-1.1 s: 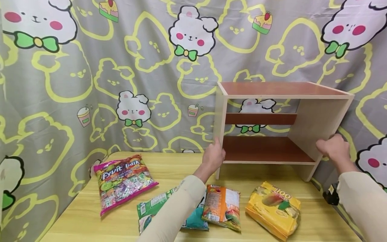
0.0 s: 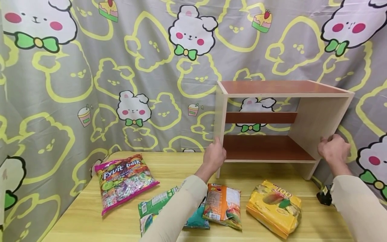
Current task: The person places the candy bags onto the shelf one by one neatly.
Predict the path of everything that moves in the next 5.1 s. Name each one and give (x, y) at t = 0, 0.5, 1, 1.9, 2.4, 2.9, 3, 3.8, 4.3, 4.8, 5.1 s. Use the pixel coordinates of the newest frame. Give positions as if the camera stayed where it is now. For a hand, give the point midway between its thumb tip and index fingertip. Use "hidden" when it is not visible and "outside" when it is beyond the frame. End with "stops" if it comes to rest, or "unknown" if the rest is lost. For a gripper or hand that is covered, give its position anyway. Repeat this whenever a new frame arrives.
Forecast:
wooden shelf with reddish-brown boards: (273, 126) (272, 126) (269, 126) (250, 127) (233, 127) (223, 127) (221, 127) (215, 127) (211, 127) stops
left hand: (222, 145) (222, 146) (219, 146) (198, 145) (183, 146) (173, 145) (172, 146) (165, 145) (162, 145) stops
right hand: (329, 141) (329, 142) (326, 142) (303, 142) (287, 144) (276, 144) (275, 145) (266, 145) (264, 144) (263, 146) (262, 149)

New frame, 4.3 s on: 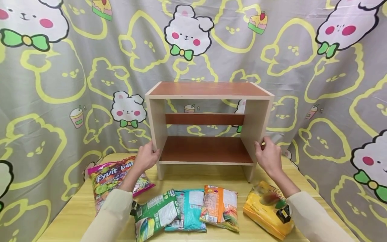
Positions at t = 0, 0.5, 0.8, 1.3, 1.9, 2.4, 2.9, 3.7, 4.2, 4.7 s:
left hand: (158, 147) (157, 147) (157, 147) (157, 147) (158, 147) (158, 147) (158, 147) (157, 146) (159, 142) (148, 98)

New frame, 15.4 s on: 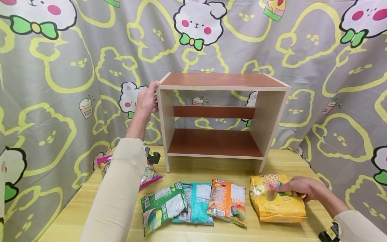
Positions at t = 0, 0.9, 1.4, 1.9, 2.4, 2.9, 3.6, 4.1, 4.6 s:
yellow mango candy bag: (276, 198) (275, 196) (273, 194) (273, 193) (272, 192) (271, 192) (267, 185) (259, 176) (248, 167)
right hand: (285, 193) (284, 181) (282, 179) (280, 177) (277, 178) (273, 178) (265, 169) (257, 161) (245, 152)

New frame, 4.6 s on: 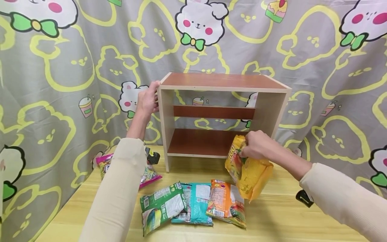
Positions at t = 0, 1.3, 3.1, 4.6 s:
yellow mango candy bag: (248, 168) (234, 104) (222, 73) (222, 76)
right hand: (246, 153) (235, 85) (238, 59) (242, 50)

